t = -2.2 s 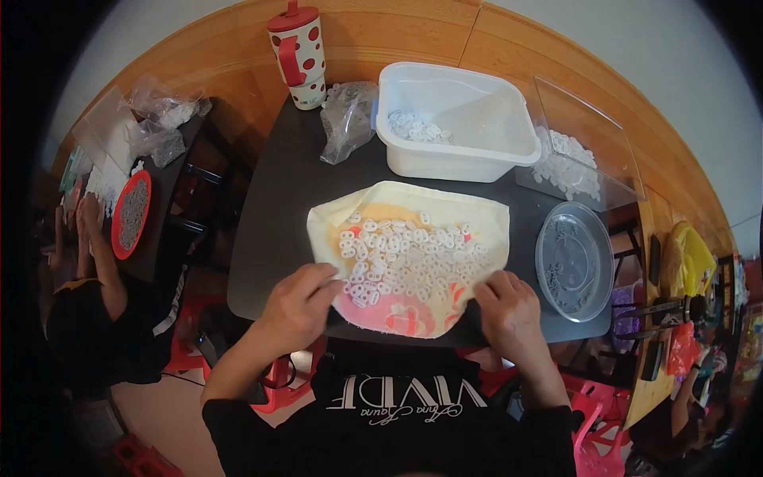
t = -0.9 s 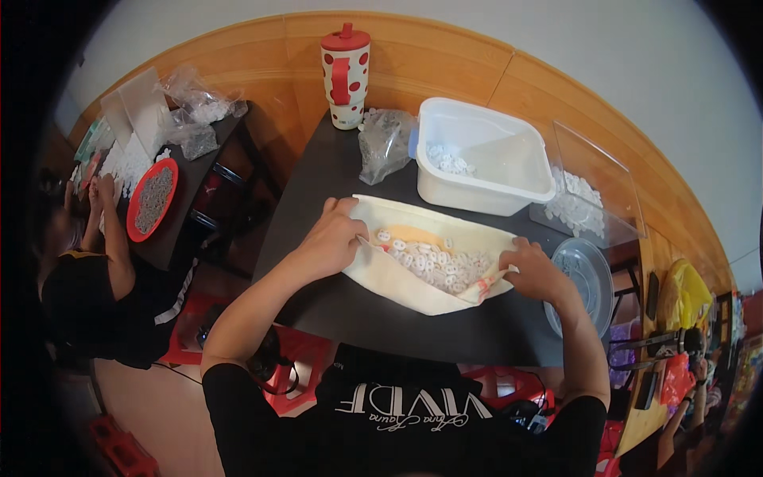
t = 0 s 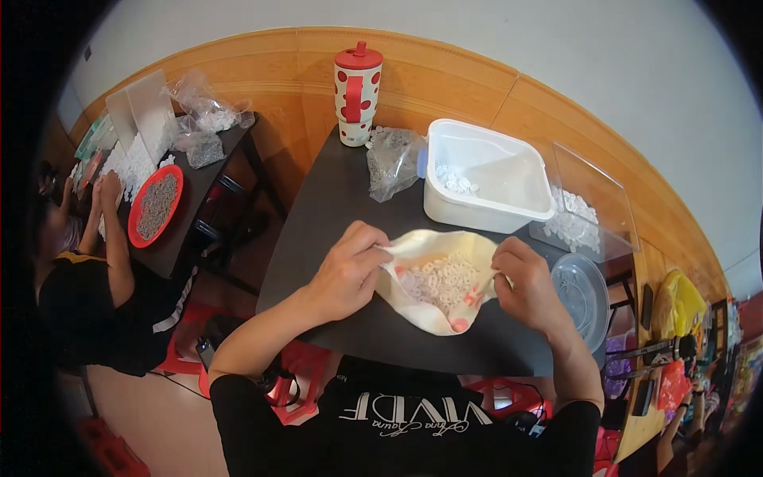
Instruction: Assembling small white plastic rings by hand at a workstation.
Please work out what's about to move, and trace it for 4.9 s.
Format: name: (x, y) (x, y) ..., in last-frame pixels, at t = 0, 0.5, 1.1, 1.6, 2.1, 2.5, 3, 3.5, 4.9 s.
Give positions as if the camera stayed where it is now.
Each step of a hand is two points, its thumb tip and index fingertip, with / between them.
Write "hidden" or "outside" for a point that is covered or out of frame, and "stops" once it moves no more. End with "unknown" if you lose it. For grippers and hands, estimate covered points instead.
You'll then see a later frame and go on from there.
cream patterned towel: (436, 283) (433, 279) (421, 280) (429, 289) stops
large pile of white plastic rings: (439, 281) (438, 277) (424, 284) (431, 285) (440, 285) (446, 286) (436, 273) (430, 267) (405, 284)
left hand: (375, 264)/(388, 260) (363, 260)/(370, 257) (332, 324)/(347, 323) (382, 320)/(405, 275) (400, 318)/(422, 284) (434, 293)/(445, 282) (456, 306)/(469, 292) (481, 321)/(490, 302) (451, 268)/(458, 257)
right hand: (502, 276)/(499, 270) (504, 283)/(496, 276) (502, 281)/(494, 265) (527, 331)/(514, 325) (494, 318)/(490, 304) (488, 316)/(484, 303) (482, 316)/(481, 303) (499, 312)/(500, 297) (500, 317)/(499, 298)

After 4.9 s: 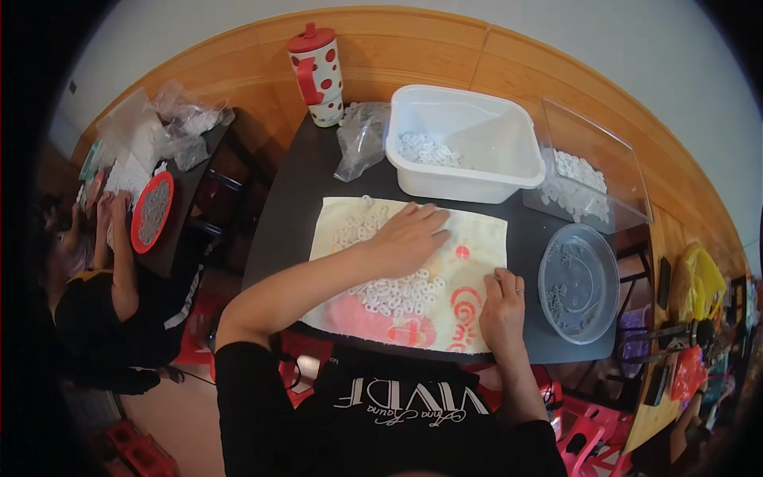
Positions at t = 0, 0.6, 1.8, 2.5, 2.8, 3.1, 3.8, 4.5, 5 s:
white plastic tub: (463, 144) (463, 144) (464, 142) (470, 183) (471, 184) (474, 175) (459, 153) stops
large pile of white plastic rings: (381, 265) (361, 247) (362, 254) stops
handful of white plastic rings: hidden hidden hidden hidden (428, 188) (450, 177) (465, 266) (439, 271) (435, 271)
left hand: (433, 245)/(440, 232) (422, 297)/(432, 282) (405, 145)/(393, 157) (394, 204)/(386, 170) (397, 205)/(391, 167) (395, 193)/(391, 160) (390, 150)/(392, 136) (396, 136)/(387, 117) (406, 308)/(415, 299)
right hand: (491, 296)/(489, 276) (491, 297)/(488, 276) (493, 295)/(486, 281) (477, 216)/(473, 187) (421, 212)/(428, 172) (442, 196)/(441, 178) (450, 277)/(448, 260) (463, 282)/(452, 268) (462, 319)/(460, 314)

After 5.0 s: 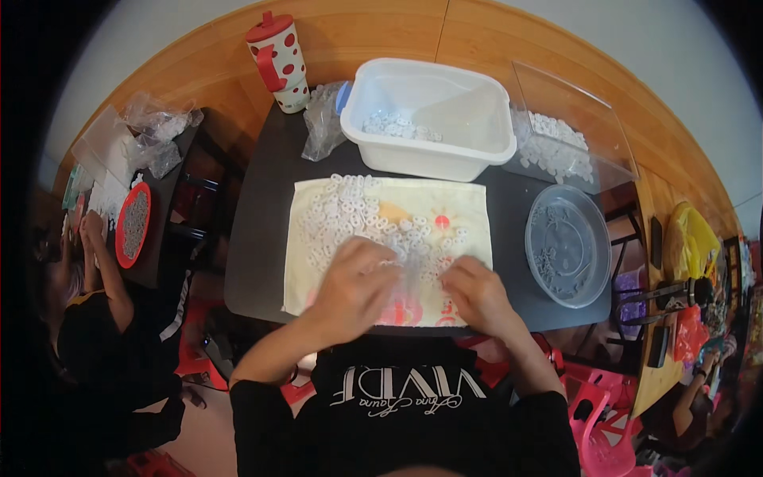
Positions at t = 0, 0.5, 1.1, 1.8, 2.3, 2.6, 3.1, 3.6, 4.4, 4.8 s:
small white plastic ring: hidden hidden hidden hidden (431, 283) (421, 288) (423, 287) (424, 285) (413, 287) (422, 292)
left hand: (388, 284)/(396, 274) (433, 307)/(441, 297) (415, 286)/(425, 275) (412, 290)/(416, 284) (421, 289)/(426, 275) (417, 290)/(424, 278) (417, 290)/(424, 280) (418, 290)/(422, 283) (408, 291)/(414, 282) (412, 293)/(417, 288)
right hand: (449, 291)/(446, 286) (493, 287)/(489, 282) (557, 263)/(556, 257) (558, 257)/(558, 251) (444, 286)/(442, 278) (431, 286)/(431, 272) (433, 283)/(432, 274) (429, 284)/(426, 275) (485, 267)/(482, 261) (466, 266)/(466, 261)

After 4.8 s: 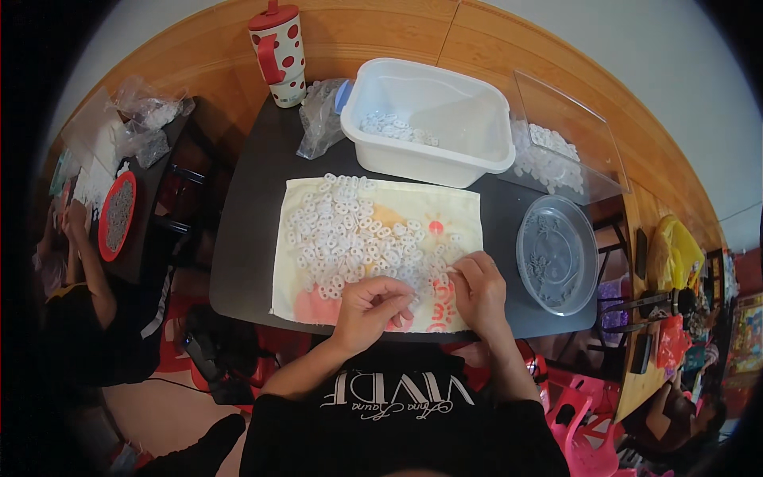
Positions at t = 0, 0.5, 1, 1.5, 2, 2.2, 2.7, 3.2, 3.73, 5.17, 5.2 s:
left hand: (403, 299)/(409, 294) (410, 300)/(419, 288) (409, 300)/(418, 288) (408, 300)/(418, 286) (409, 302)/(416, 286) (408, 303)/(416, 286) (409, 304)/(416, 288) (408, 302)/(415, 285) (409, 303)/(414, 287) (398, 320)/(405, 313) (399, 320)/(404, 315)
right hand: (457, 272)/(458, 268) (432, 294)/(429, 285) (432, 294)/(429, 286) (432, 292)/(430, 286) (432, 293)/(432, 287) (432, 294)/(430, 288) (432, 294)/(432, 288) (424, 300)/(424, 292) (424, 304)/(423, 294) (426, 326)/(415, 313) (426, 327)/(415, 313)

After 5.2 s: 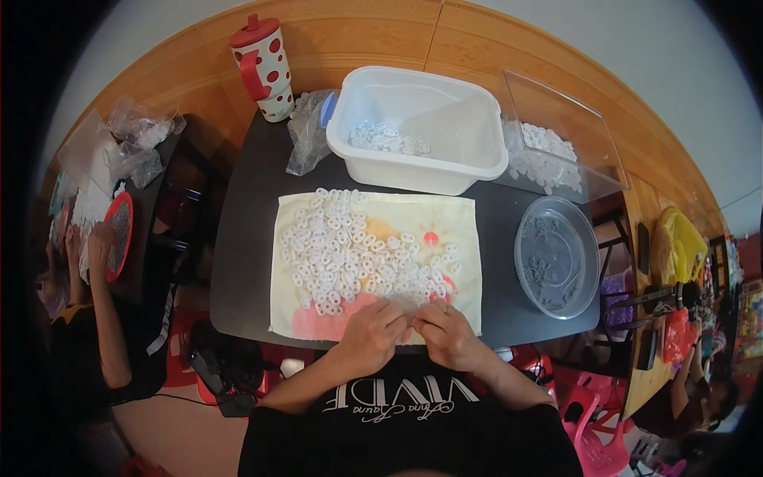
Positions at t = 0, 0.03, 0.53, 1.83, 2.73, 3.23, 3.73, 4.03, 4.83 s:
left hand: (398, 332)/(404, 325) (399, 332)/(404, 327) (404, 325)/(411, 308) (408, 317)/(416, 295) (395, 309)/(400, 297) (402, 312)/(407, 295) (387, 314)/(395, 298) (404, 305)/(409, 289) (399, 301)/(408, 293)
right hand: (427, 336)/(415, 324) (427, 337)/(414, 324) (462, 299)/(460, 294) (423, 315)/(418, 304) (546, 279)/(542, 273) (546, 270)/(544, 266) (546, 268)/(551, 269) (548, 268)/(550, 271) (554, 260)/(551, 256)

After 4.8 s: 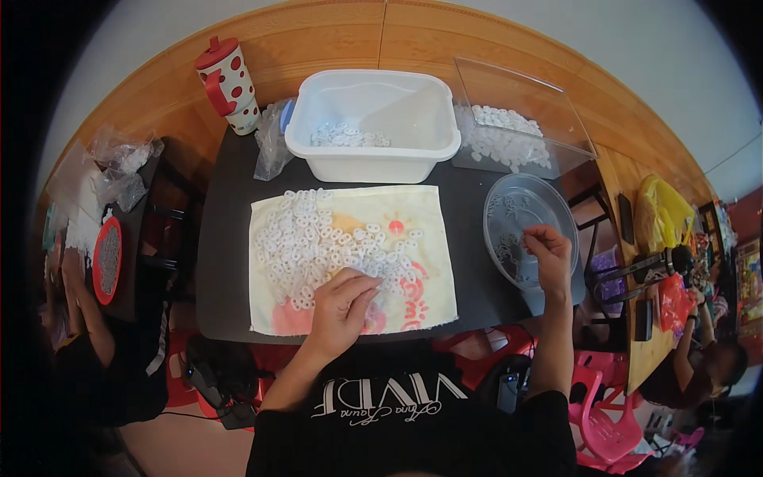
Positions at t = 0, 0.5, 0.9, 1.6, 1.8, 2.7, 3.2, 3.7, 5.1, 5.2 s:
small white plastic ring: (378, 286) (378, 287) (379, 289) (384, 292) (384, 293) (384, 297) (379, 296) (365, 296) stops
left hand: (370, 290)/(378, 281) (372, 294)/(379, 283) (373, 296)/(380, 286) (376, 299)/(383, 287) (376, 302)/(383, 290) (379, 303)/(384, 285) (373, 304)/(377, 293) (358, 301)/(360, 290) (365, 302)/(366, 292) (365, 303)/(367, 292)
right hand: (527, 236)/(524, 232) (535, 234)/(531, 227) (529, 240)/(524, 234) (525, 216)/(521, 209) (530, 215)/(525, 208) (392, 296)/(389, 295) (434, 263)/(433, 261) (400, 299)/(402, 291) (425, 294)/(421, 284) (424, 287)/(421, 277)

